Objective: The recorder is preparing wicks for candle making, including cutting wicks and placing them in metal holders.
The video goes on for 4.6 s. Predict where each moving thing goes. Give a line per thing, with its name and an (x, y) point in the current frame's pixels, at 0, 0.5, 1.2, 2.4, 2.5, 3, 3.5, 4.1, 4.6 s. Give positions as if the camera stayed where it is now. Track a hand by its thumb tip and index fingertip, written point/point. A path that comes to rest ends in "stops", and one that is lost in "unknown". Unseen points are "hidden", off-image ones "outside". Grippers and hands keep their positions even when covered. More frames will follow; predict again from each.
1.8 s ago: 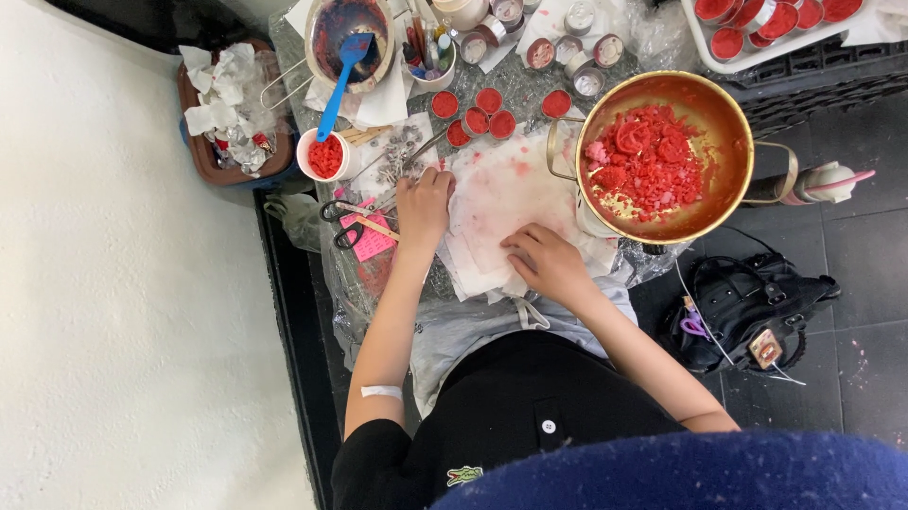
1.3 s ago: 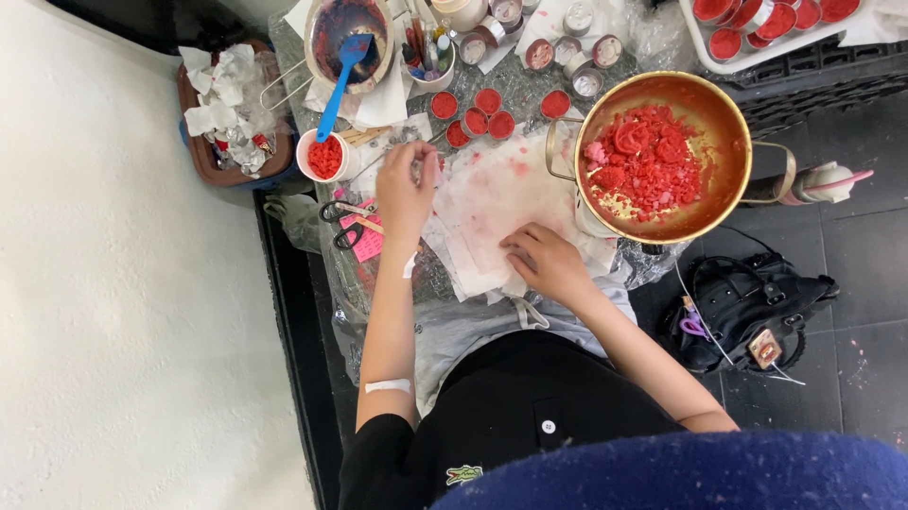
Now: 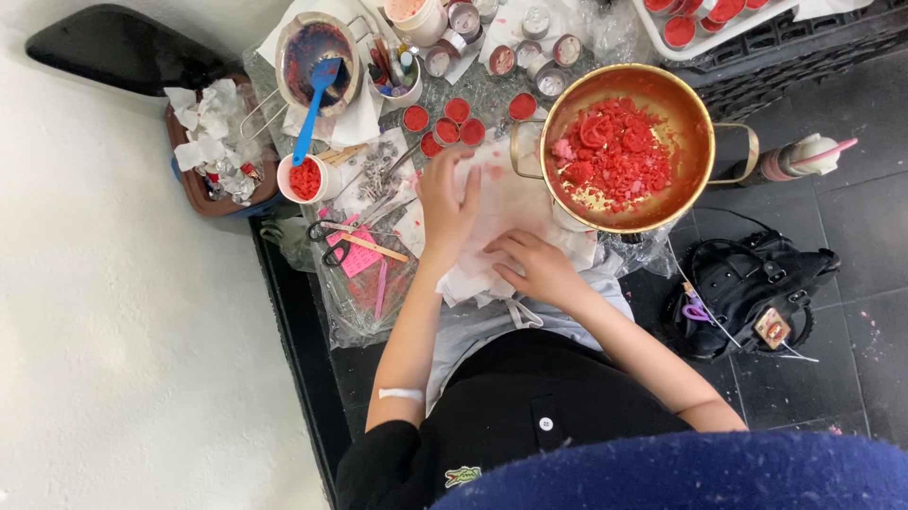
left hand: (477, 171)/(470, 154) (489, 210)/(473, 176) (488, 211)/(473, 177) (523, 196)/(516, 184) (566, 191)/(553, 179) (595, 183)/(589, 174) (589, 182)/(589, 170) (591, 183)/(594, 171) (585, 183)/(583, 173)
right hand: (498, 268)/(491, 253) (577, 178)/(581, 166) (591, 158)/(596, 156) (584, 174)/(593, 165) (589, 174)/(596, 164) (606, 179)/(615, 171) (605, 182)/(608, 171) stops

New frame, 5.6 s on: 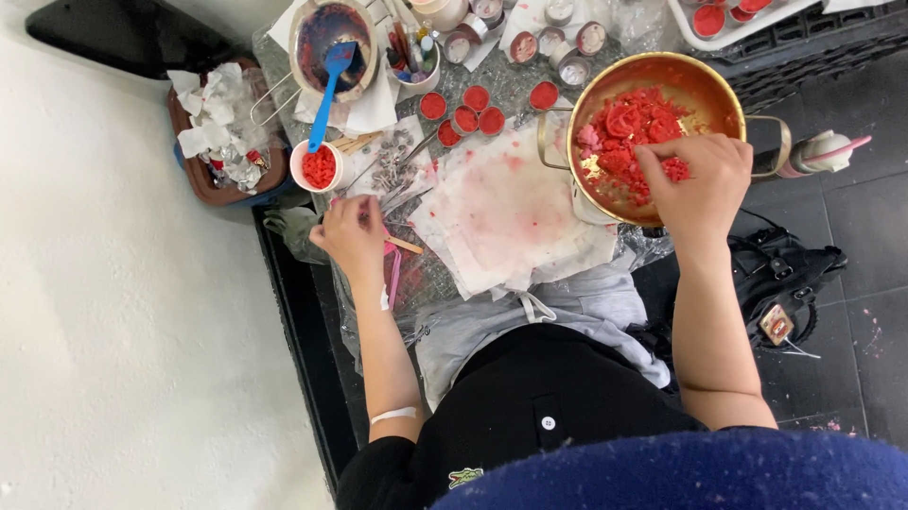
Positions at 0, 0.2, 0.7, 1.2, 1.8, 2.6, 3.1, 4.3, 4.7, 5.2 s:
wooden craft stick: (397, 241) (397, 241) (397, 241) (397, 241) (397, 241) (349, 264) (382, 217) (385, 212) stops
pink tweezers: (394, 278) (394, 278) (394, 278) (394, 278) (392, 288) (389, 300) (419, 245) stops
left hand: (373, 199)/(367, 199) (391, 208)/(388, 205) (404, 232)/(400, 229) (395, 232)/(389, 232) (408, 241)/(405, 240) (405, 301)/(390, 285) (386, 281)/(367, 267) (354, 282)/(348, 280) (351, 288)/(344, 284) (356, 282)/(350, 280)
right hand: (645, 149)/(654, 153) (652, 147)/(645, 148) (646, 154)/(642, 158) (655, 160)/(651, 166) (652, 165)/(645, 171) (403, 285)/(386, 272) (426, 224)/(423, 217) stops

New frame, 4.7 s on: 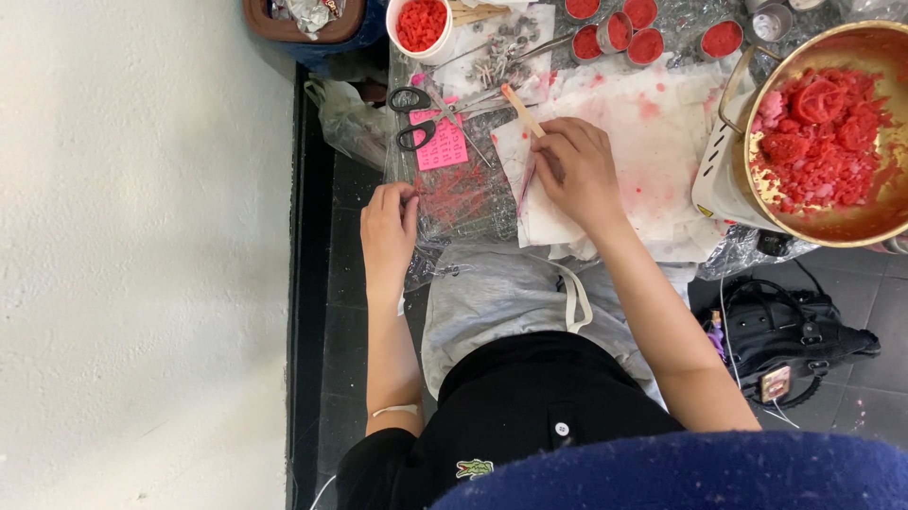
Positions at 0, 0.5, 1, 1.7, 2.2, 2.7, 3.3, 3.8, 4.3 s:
wooden craft stick: (529, 122) (533, 122) (537, 121) (553, 118) stops
pink tweezers: (526, 183) (528, 180) (532, 177) (534, 173) (536, 170) (532, 167) (519, 149) stops
left hand: (416, 199)/(410, 191) (421, 194)/(417, 190) (417, 195)/(413, 191) (436, 204)/(428, 184) (466, 203)/(448, 174) (483, 206)/(470, 169) stops
right hand: (540, 159)/(541, 149) (541, 158)/(542, 148) (544, 156)/(544, 141) (535, 179)/(509, 171) (527, 173)/(534, 161) (514, 168)/(519, 166) (509, 152)/(509, 158) (509, 148)/(506, 158) (508, 156)/(506, 161)

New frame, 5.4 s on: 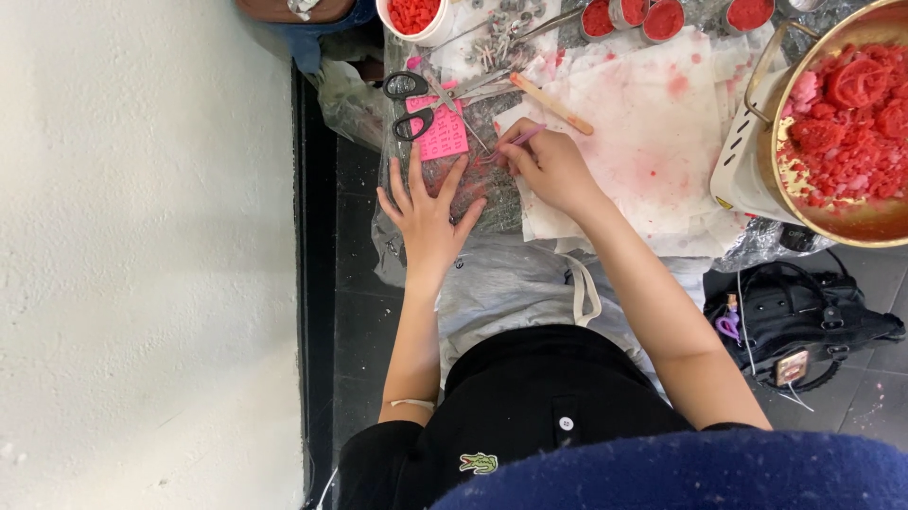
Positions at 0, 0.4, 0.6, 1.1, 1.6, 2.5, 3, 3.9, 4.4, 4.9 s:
pink tweezers: (518, 140) (514, 150) (514, 150) (517, 146) (514, 153) (503, 164) (509, 153) (510, 155) (512, 154) (501, 166)
right hand: (504, 148)/(503, 152) (499, 157)/(500, 159) (501, 157)/(500, 160) (504, 152)/(502, 156) (502, 159)/(500, 160) (499, 168)/(502, 164) (501, 159)/(501, 156) (497, 163)/(497, 162) (504, 160)/(501, 159) (494, 169)/(496, 163)

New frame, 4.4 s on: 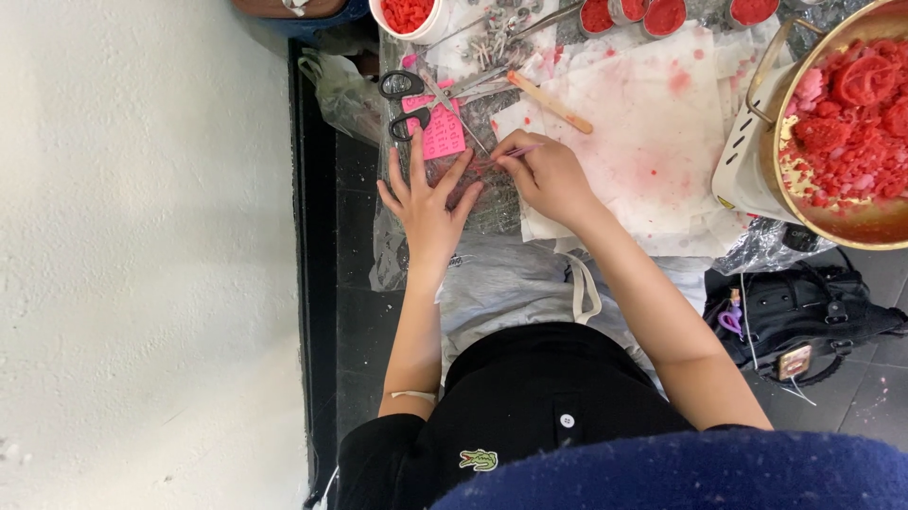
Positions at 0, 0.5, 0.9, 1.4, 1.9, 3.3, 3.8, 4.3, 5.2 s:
pink tweezers: (511, 153) (500, 164) (511, 149) (521, 142) (517, 154) (547, 134) (572, 121) (558, 136) (565, 120)
right hand: (502, 159)/(499, 158) (492, 167)/(494, 162) (499, 154)/(497, 157) (504, 148)/(501, 152) (505, 158)/(500, 162) (535, 132)/(526, 143) (571, 120)/(559, 115) (538, 139)/(536, 131) (549, 125)/(554, 115)

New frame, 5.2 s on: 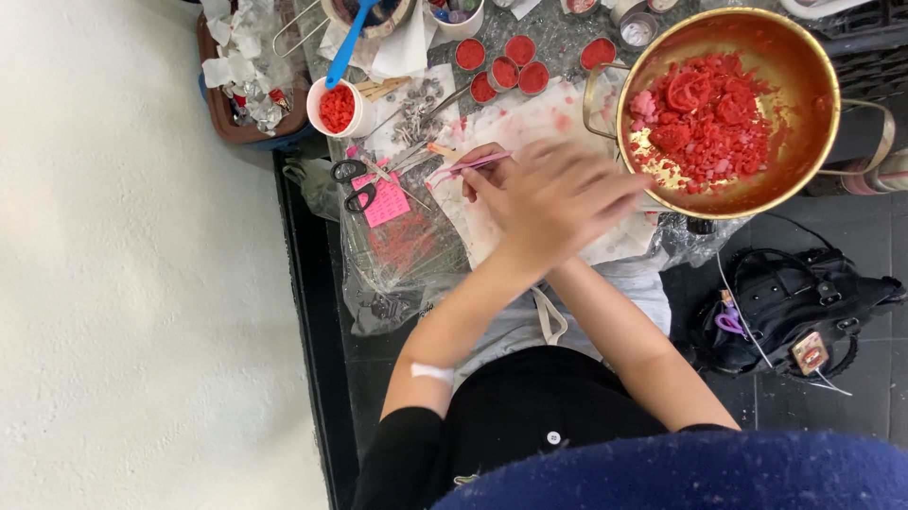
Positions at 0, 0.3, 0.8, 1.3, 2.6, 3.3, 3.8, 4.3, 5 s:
pink tweezers: (477, 163) (456, 183) (434, 212) (427, 207) (420, 209) (421, 211) (427, 206) (417, 218) (417, 198)
left hand: (637, 191)/(632, 174) (674, 180)/(706, 159) (392, 234)/(379, 223) (400, 237)/(378, 223) (397, 234)/(377, 223) (386, 223)/(381, 224) (377, 231)/(371, 226) (394, 244)/(377, 232) (397, 246)/(378, 233)
right hand: (465, 171)/(467, 161) (443, 194)/(447, 186) (426, 223)/(420, 211) (412, 217)/(408, 205) (407, 220)/(421, 209) (408, 222)/(419, 209) (412, 216)/(419, 204) (408, 230)/(412, 218) (406, 210)/(417, 204)

